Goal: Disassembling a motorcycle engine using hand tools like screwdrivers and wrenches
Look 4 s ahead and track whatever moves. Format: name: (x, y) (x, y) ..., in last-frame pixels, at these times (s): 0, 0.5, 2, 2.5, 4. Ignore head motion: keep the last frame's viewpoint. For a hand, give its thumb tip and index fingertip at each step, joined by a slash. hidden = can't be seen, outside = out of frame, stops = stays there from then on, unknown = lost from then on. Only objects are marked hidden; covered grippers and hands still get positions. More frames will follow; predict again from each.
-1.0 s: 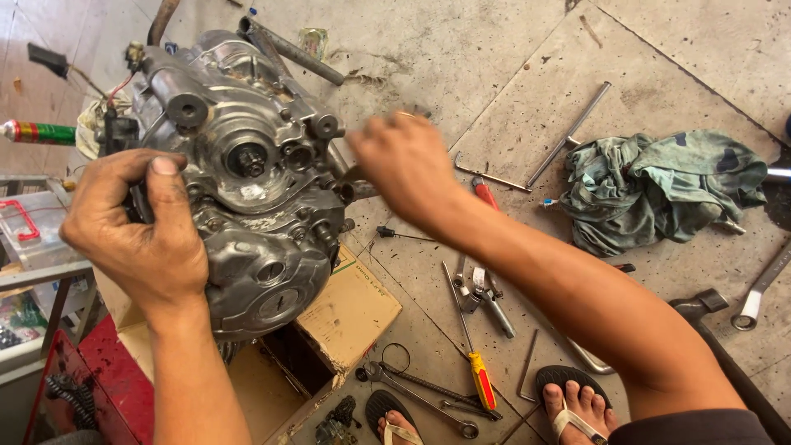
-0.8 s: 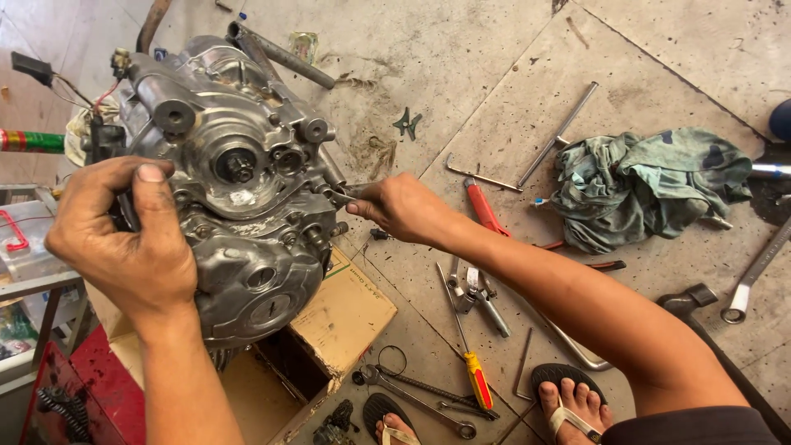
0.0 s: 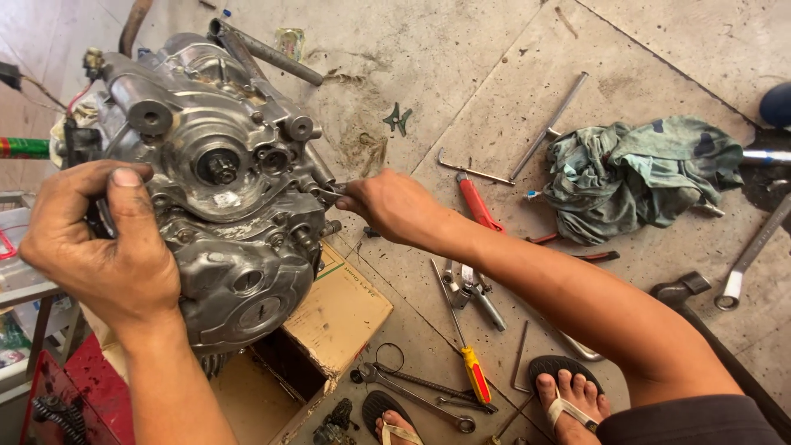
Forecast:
silver motorcycle engine: (213, 195) (192, 204) (174, 211) (183, 209) (181, 206)
small metal wrench: (336, 194) (312, 137) (335, 189) (314, 134) (360, 144)
left hand: (126, 173)/(141, 171) (118, 168)/(128, 171) (106, 167)/(130, 177) stops
right hand: (334, 204)/(357, 210) (320, 150)/(314, 140) (333, 189)/(362, 203) (336, 149)/(322, 145) (353, 161)/(360, 154)

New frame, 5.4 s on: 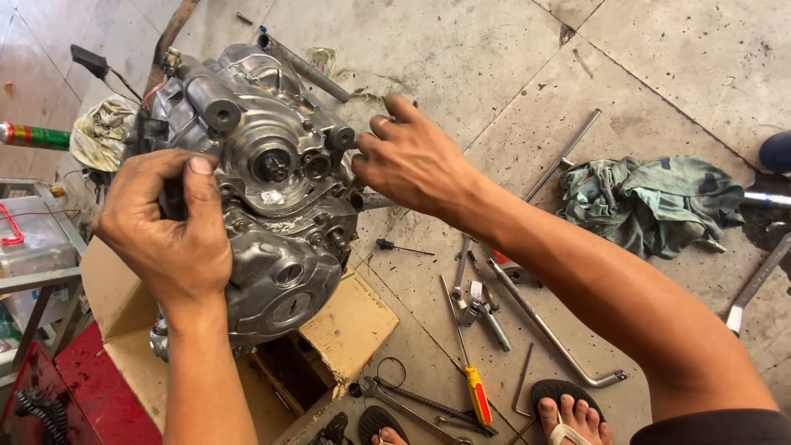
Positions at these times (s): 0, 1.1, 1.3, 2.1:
silver motorcycle engine: (257, 198) (256, 193) (255, 195) (169, 239)
small metal wrench: (368, 155) (363, 144) (362, 146) (461, 210)
left hand: (202, 160)/(204, 160) (230, 193)/(232, 178) (227, 196)/(233, 180) (179, 183)/(214, 176)
right hand: (380, 163)/(387, 158) (356, 124)/(392, 142) (366, 122)/(396, 143) (456, 209)/(475, 202)

